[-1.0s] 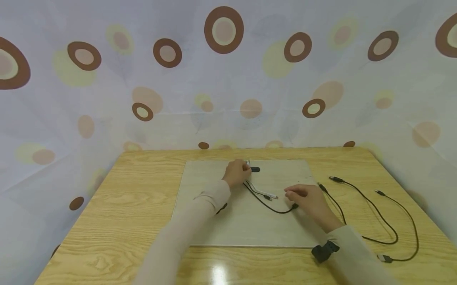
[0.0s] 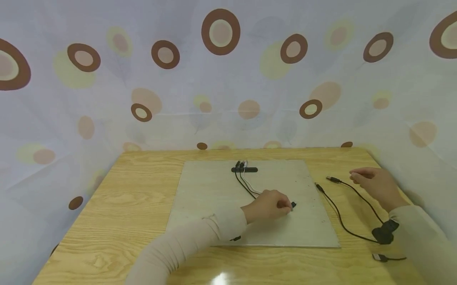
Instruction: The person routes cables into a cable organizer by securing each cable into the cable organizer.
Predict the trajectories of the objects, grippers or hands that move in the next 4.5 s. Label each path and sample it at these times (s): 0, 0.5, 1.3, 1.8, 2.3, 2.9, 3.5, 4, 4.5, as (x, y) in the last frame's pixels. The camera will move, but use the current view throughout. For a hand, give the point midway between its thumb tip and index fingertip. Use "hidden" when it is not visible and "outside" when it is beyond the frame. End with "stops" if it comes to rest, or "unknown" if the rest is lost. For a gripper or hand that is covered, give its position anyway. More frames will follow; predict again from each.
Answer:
thick black USB cable: (371, 240) (371, 240) (376, 238) (380, 240) (387, 241) (390, 236) (389, 238) (388, 241) (385, 242)
left hand: (293, 208) (297, 217) (303, 217) (318, 194) (321, 189) (330, 191) stops
right hand: (350, 171) (348, 177) (347, 185) stops

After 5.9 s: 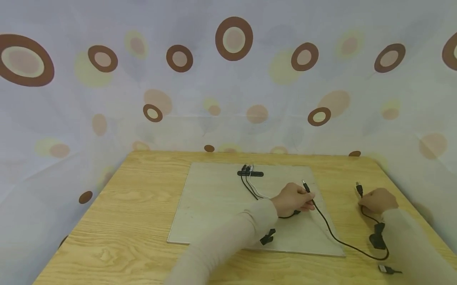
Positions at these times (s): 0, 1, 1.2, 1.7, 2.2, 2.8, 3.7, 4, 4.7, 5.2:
thick black USB cable: (363, 253) (329, 242) (320, 241) (293, 234) (274, 228) (256, 226) (236, 224) (237, 228) (236, 224) (236, 221)
left hand: (316, 196) (286, 188) (279, 188) (252, 189) (233, 190) (219, 186) (205, 187) (207, 189) (206, 196) (207, 197)
right hand: (360, 199) (347, 172) (341, 172) (323, 169) (313, 165) (296, 164) (276, 164) (274, 165) (271, 167) (266, 164)

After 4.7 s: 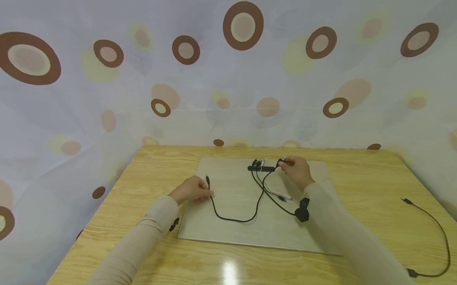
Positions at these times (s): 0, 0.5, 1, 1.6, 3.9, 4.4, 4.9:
right hand: (283, 163) (277, 160) (274, 160) (273, 160) unknown

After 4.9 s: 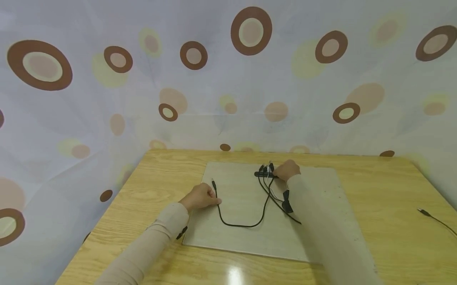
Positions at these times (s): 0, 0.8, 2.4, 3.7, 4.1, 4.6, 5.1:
thick black USB cable: (254, 226) (259, 227) (264, 231) (297, 229) stops
thin black USB cable: (451, 230) (451, 230) (451, 230) (451, 230) outside outside outside
left hand: (224, 200) (223, 200) (226, 195) (285, 228) (285, 229) (285, 230) (286, 233)

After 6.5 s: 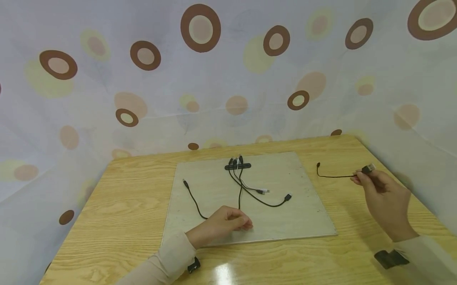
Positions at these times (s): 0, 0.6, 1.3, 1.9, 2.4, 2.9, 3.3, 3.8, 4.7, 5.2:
thin black USB cable: (334, 177) (310, 174) (288, 194) (283, 205) (275, 208) (270, 199) (268, 200) (264, 197) (260, 195) (255, 191)
left hand: (254, 218) (257, 218) (251, 195) (245, 196) (238, 193) (233, 193) (229, 194) (226, 196) (231, 202) (235, 203)
right hand: (359, 174) (344, 169) (329, 174) (322, 177) (313, 175) (314, 170) (310, 170) (304, 166) (279, 159) (263, 156)

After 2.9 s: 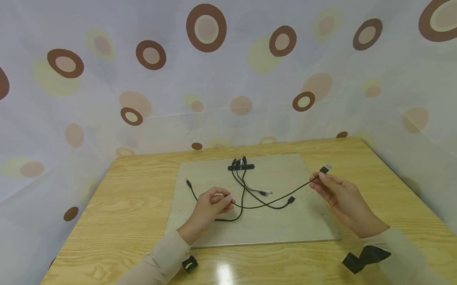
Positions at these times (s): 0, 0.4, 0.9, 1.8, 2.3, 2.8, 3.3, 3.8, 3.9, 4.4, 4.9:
thin black USB cable: (273, 201) (271, 202) (267, 198) (263, 197) (258, 192) (254, 193) (254, 193) (253, 194) (253, 193) (256, 192) hidden
left hand: (236, 194) (232, 195) (229, 197) (234, 204) (238, 205) stops
right hand: (319, 173) (315, 173) (309, 168) (283, 161) (266, 157) (257, 158) stops

